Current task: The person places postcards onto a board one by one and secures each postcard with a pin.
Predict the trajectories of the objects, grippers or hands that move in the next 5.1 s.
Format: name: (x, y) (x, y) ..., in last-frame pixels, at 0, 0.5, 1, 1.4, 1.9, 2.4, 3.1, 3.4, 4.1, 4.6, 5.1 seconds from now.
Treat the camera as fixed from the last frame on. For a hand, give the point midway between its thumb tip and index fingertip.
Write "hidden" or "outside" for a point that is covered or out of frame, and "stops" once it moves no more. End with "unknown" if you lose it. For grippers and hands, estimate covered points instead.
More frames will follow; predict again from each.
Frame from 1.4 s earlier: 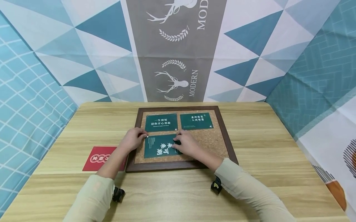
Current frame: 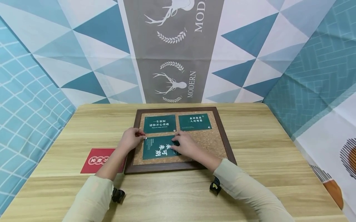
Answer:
left hand: (140, 137) (140, 137) (135, 137) (127, 137) (112, 138) (104, 142) (93, 149) (90, 152) (89, 155) (87, 155) (83, 153)
right hand: (167, 145) (169, 144) (176, 139) (184, 134) (196, 130) (205, 130) (216, 129) (217, 129) stops

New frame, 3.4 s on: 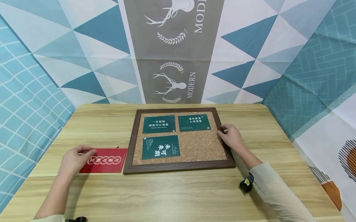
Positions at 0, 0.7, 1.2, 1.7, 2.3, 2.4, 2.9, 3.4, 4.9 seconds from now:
red postcard: (103, 161) (104, 161) (103, 161) (101, 160) (97, 159) (97, 158) (101, 152) hidden (133, 145)
left hand: (89, 151) (88, 155) (86, 154) (82, 152) (80, 152) (79, 151) (79, 146) unknown

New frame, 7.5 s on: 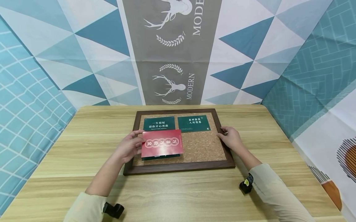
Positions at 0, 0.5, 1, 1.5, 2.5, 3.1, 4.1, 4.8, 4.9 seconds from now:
red postcard: (162, 143) (167, 143) (173, 143) (178, 143) (186, 145) (191, 145) (197, 144) stops
left hand: (140, 136) (145, 136) (152, 136) (157, 136) (166, 137) (172, 137) (179, 136) stops

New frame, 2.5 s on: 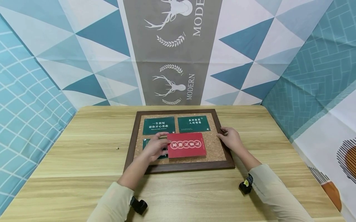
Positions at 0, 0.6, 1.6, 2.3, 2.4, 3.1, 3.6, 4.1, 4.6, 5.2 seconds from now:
red postcard: (186, 145) (191, 145) (197, 144) stops
left hand: (166, 138) (172, 138) (179, 137) (179, 138) (179, 138) (181, 139) (180, 139) (180, 138) (173, 135) (160, 133)

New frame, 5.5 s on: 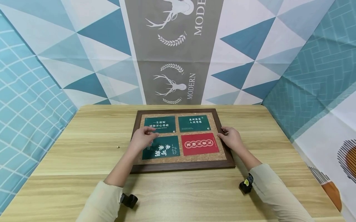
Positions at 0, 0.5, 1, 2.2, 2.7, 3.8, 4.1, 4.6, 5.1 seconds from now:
small metal pin: (118, 147) hidden hidden (118, 147) (119, 147) (117, 142) (119, 141) (124, 140) (132, 136)
left hand: (152, 132) (139, 136) (124, 139) (112, 147) (112, 148) (112, 144) (114, 143) (118, 141) (126, 137)

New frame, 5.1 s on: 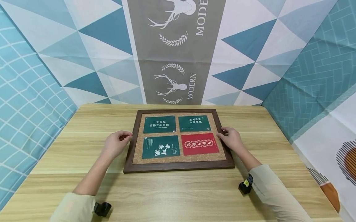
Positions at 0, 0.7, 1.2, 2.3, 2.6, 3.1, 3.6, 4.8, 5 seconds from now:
small metal pin: (132, 136) (145, 137) (152, 137) (163, 137) (168, 137) (175, 138) (179, 137) (183, 136) (183, 136)
left hand: (126, 136) (140, 138) (147, 138) (159, 138) (164, 139) (171, 139) (175, 139) (180, 137) (180, 137)
right hand: (218, 131) (217, 132) (213, 133) (202, 137) (200, 138) (199, 139) (198, 140) stops

